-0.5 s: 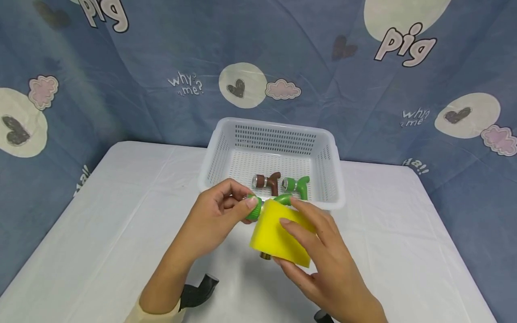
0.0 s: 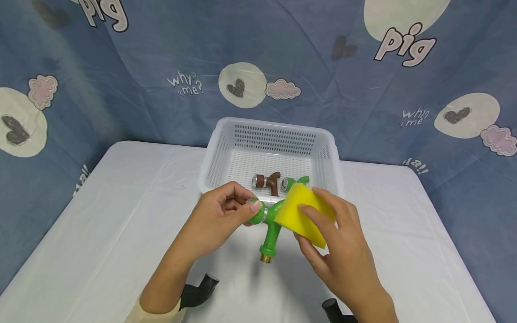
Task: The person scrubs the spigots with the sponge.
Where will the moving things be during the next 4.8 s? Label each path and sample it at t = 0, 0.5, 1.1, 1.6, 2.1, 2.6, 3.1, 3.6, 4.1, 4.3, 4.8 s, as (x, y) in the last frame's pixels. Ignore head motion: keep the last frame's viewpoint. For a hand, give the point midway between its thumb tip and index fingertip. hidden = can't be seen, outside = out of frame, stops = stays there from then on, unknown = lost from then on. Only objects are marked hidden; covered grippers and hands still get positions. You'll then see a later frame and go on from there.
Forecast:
yellow sponge: (305, 214) (280, 234) (309, 213) (279, 238) (305, 218) (288, 231) (305, 218) (287, 231) (300, 219) (308, 213) (286, 229)
green spigot: (271, 217) (257, 213) (274, 218) (260, 211) (272, 219) (262, 214) (271, 218) (261, 213) (269, 218) (273, 220) (261, 214)
right hand: (291, 224) (272, 241) (297, 223) (271, 245) (295, 227) (279, 237) (294, 228) (278, 237) (289, 229) (299, 224) (278, 239)

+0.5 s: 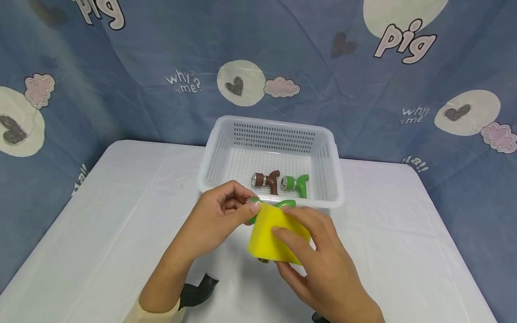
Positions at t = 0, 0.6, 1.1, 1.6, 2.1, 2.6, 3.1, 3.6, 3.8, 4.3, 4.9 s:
yellow sponge: (279, 233) (308, 212) (278, 237) (305, 217) (287, 230) (304, 217) (286, 230) (299, 218) (307, 212) (285, 229) (301, 216)
green spigot: (256, 212) (273, 217) (259, 210) (271, 218) (261, 213) (270, 217) (260, 212) (268, 217) (272, 219) (260, 213) (269, 215)
right hand: (270, 241) (296, 222) (270, 244) (294, 226) (278, 236) (293, 227) (276, 237) (288, 228) (298, 223) (277, 238) (290, 228)

